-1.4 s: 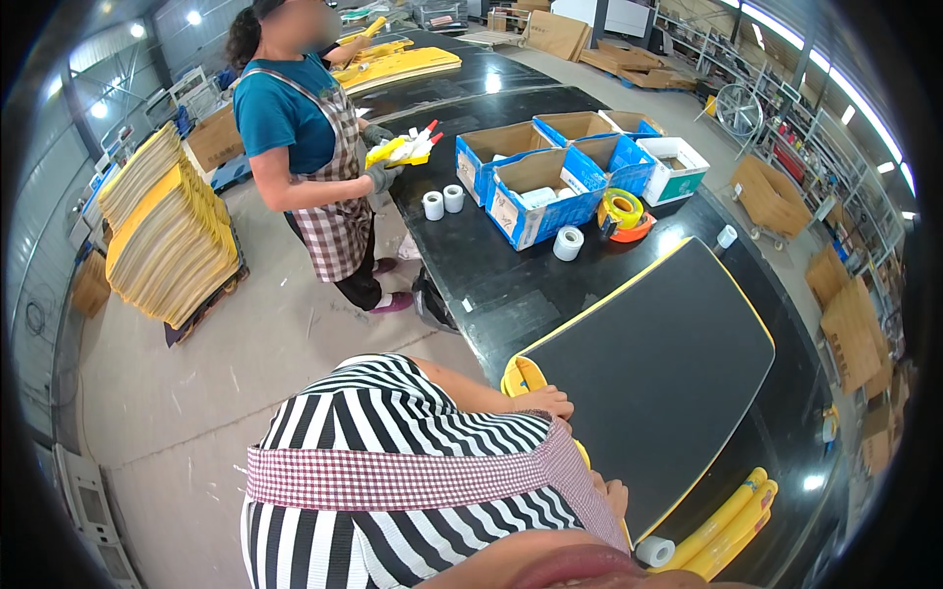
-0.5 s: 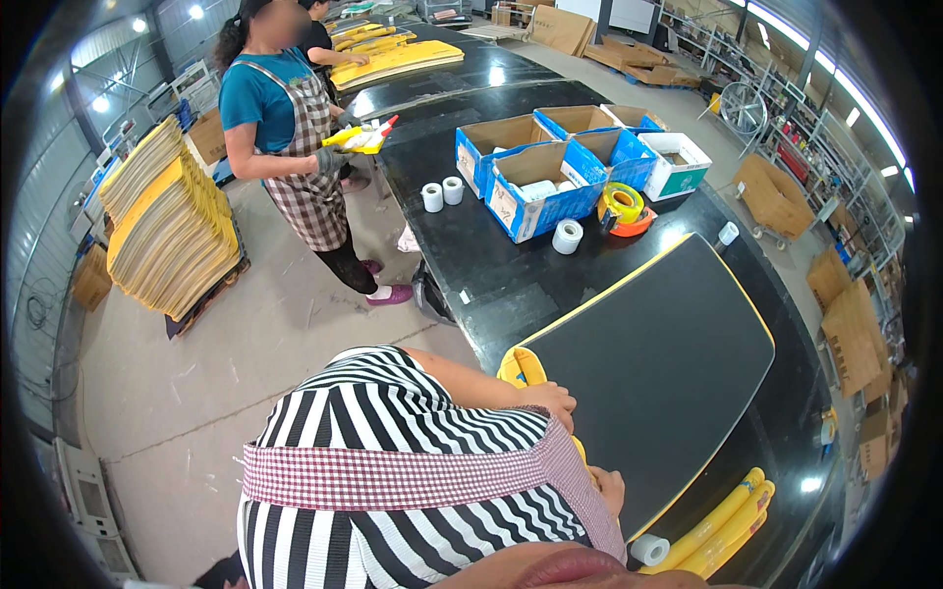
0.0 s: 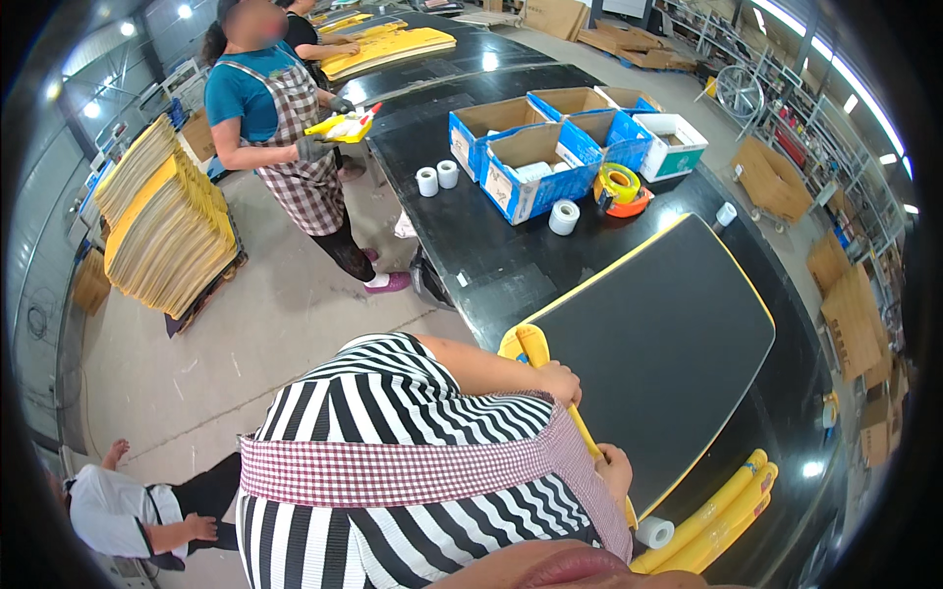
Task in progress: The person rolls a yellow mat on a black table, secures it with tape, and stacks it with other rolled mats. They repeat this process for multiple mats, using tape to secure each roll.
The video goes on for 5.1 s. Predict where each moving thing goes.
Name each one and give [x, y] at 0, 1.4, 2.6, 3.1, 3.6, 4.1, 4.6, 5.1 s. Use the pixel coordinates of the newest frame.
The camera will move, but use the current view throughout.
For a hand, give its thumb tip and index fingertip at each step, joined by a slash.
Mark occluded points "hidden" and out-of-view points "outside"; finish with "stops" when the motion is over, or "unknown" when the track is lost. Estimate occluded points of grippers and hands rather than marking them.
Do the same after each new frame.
yellow mat with black backing: [642, 355] [652, 368] [678, 352] [676, 354] [673, 354] [670, 360] [658, 354] [656, 360]
left hand: [566, 404]/[569, 406] [574, 374]/[580, 370] [563, 382]/[557, 364] [546, 369]/[556, 365] [550, 363]/[542, 350] [530, 373]/[533, 361] [557, 359]/[557, 352] [553, 366]/[567, 350]
right hand: [598, 457]/[598, 450] [625, 480]/[628, 448] [625, 481]/[629, 480] [617, 504]/[628, 482] [631, 492]/[632, 487] [615, 502]/[624, 497] [640, 493]/[645, 486] [633, 492]/[650, 481]

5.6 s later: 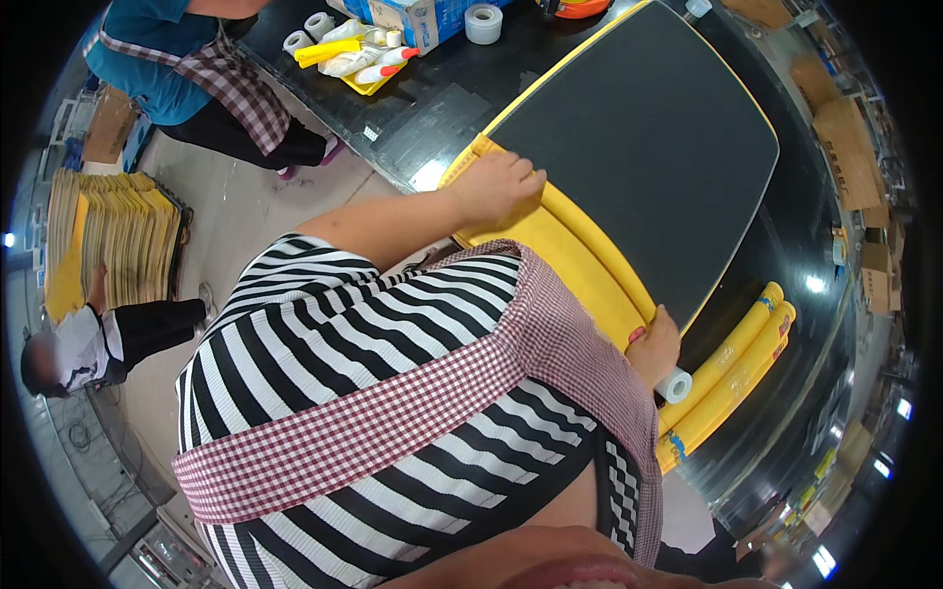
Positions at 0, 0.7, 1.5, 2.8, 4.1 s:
yellow mat with black backing: [634, 169] [662, 148] [663, 153] [656, 150] [668, 126]
left hand: [520, 193]/[540, 175] [620, 162]/[608, 143] [628, 156]/[632, 116] [601, 208]/[627, 192] [621, 151]/[641, 120]
right hand: [650, 326]/[660, 306] [697, 256]/[702, 252] [674, 239]/[709, 219] [683, 247]/[693, 223] [686, 212]/[702, 192]

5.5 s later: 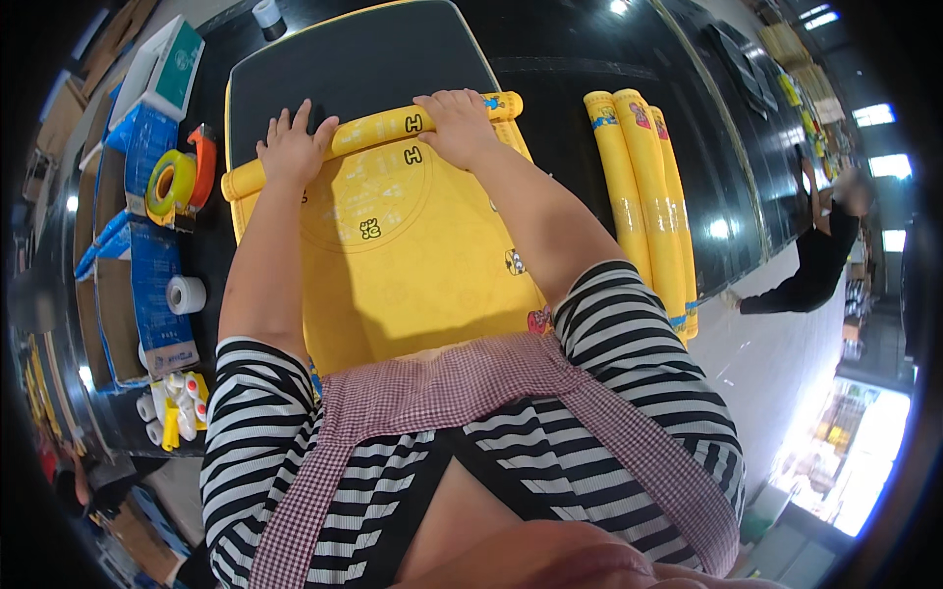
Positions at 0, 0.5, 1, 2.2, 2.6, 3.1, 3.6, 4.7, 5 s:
yellow mat with black backing: [371, 106] [391, 192] [403, 269] [404, 264] [399, 216] [393, 206] [394, 216] [412, 276] [403, 244]
left hand: [335, 120]/[304, 101] [346, 253]/[322, 220] [287, 345]/[275, 335] [284, 328]/[260, 308] [393, 271]/[375, 231] [380, 249]/[362, 204] [383, 263]/[362, 225] [391, 310]/[389, 283] [383, 250]/[368, 219]
right hand: [421, 134]/[420, 99] [454, 219]/[449, 204] [503, 319]/[506, 282] [521, 275]/[531, 238] [445, 278]/[445, 234] [412, 242]/[416, 177] [421, 255]/[431, 207] [421, 297]/[440, 252] [414, 225]/[424, 192]

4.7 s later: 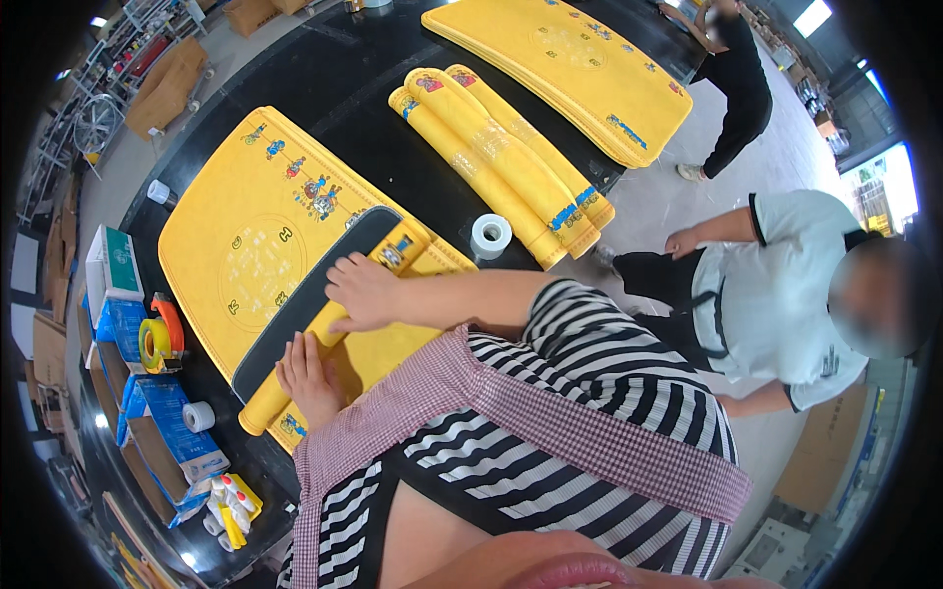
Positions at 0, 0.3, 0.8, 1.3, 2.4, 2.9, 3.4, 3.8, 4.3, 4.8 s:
yellow mat with black backing: [324, 321] [312, 303] [323, 300] [319, 294] [304, 301] [308, 304] [309, 309] [356, 349] stops
left hand: [326, 354]/[309, 334] [300, 315]/[283, 300] [304, 318]/[286, 304] [297, 323]/[280, 310] [287, 306]/[279, 300] [300, 302]/[290, 301] [329, 322]/[297, 303] [365, 365]/[334, 339] [366, 379]/[339, 344] [364, 379]/[338, 343]
right hand: [338, 332]/[338, 293] [305, 285]/[303, 258] [632, 157]/[642, 148] [616, 150]/[617, 127] [314, 326]/[299, 285] [326, 311]/[303, 277] [352, 290]/[320, 264] [392, 328]/[358, 302] [470, 202]/[460, 186] [499, 216]/[481, 209]

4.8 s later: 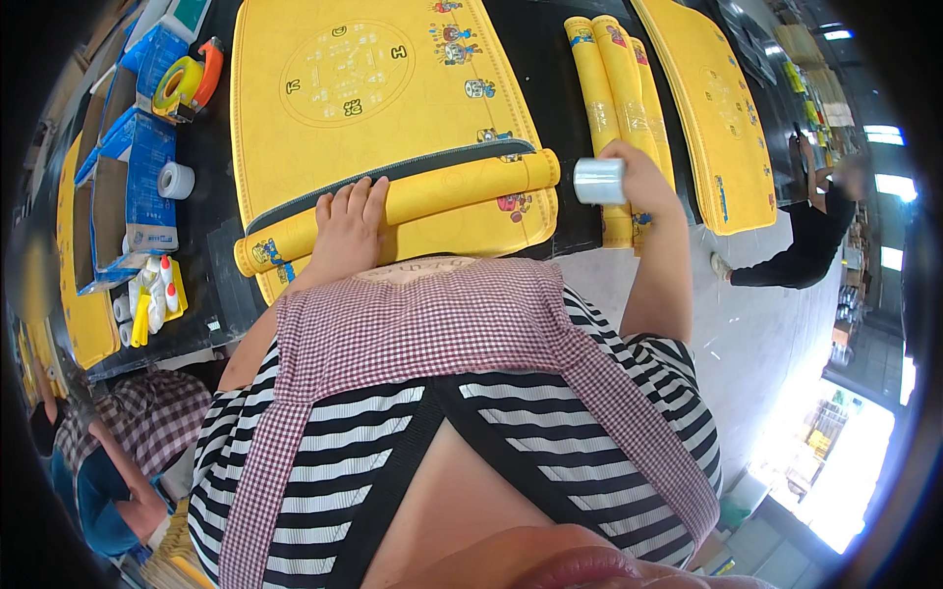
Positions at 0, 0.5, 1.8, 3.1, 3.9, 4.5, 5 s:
yellow mat with black backing: [401, 197] [397, 199] [402, 211] [391, 159] [373, 113] [372, 115] [365, 68]
roll of clear tape: [600, 181] [421, 160] [422, 245] [394, 207] [379, 97] [375, 90] [357, 81]
left hand: [378, 229]/[382, 178] [395, 226]/[371, 166] [396, 151]/[392, 152] [359, 179]/[349, 135] [356, 129]/[350, 94] [348, 124]/[345, 104] [342, 74]/[337, 53]
right hand: [606, 176]/[595, 160] [419, 153]/[413, 156] [414, 229]/[408, 154] [384, 202]/[368, 176] [373, 116]/[367, 91] [367, 104]/[365, 76] [357, 83]/[344, 62]

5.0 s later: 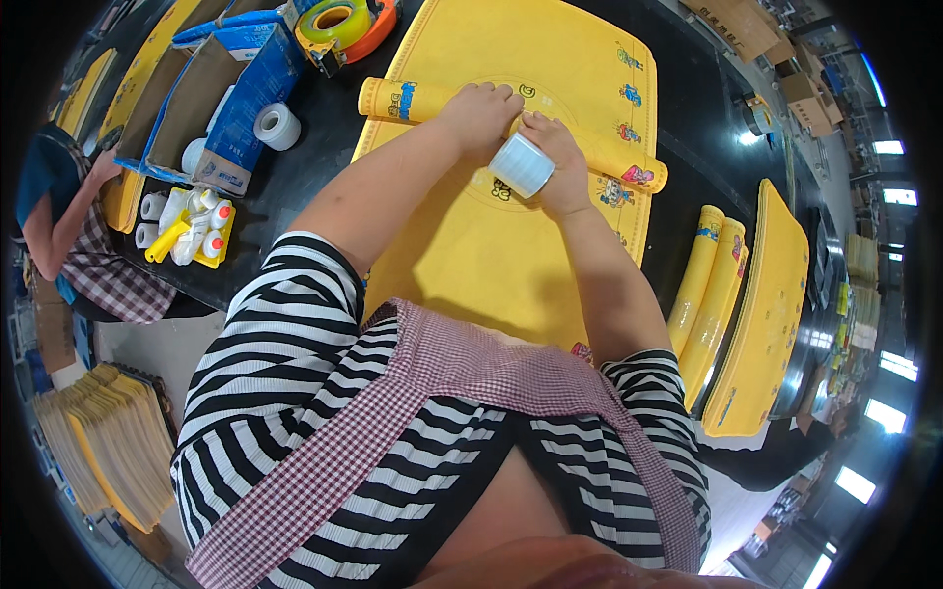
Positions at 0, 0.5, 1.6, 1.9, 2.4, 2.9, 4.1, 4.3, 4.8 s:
yellow mat with black backing: [516, 125] [542, 133] [723, 355] stops
roll of clear tape: [522, 165] [556, 291] [702, 375] [630, 365] [636, 395] stops
yellow mat with black backing: [494, 199] [494, 199] [494, 199] [533, 208] [504, 200] [503, 186] [547, 109] [534, 168] [547, 217]
left hand: [504, 134]/[512, 109] [539, 162]/[526, 133] [398, 336]/[419, 317] [401, 336]/[407, 322] [406, 304]/[399, 298] [323, 265]/[325, 256] outside [449, 161]/[482, 132] [383, 312]/[398, 286]
right hand: [517, 161]/[520, 133] [542, 279]/[538, 253] [703, 359]/[711, 344] [639, 362]/[637, 351] [571, 379]/[586, 345] [616, 332]/[611, 322] [679, 60]/outside [535, 236]/[557, 180] [511, 347]/[517, 327]

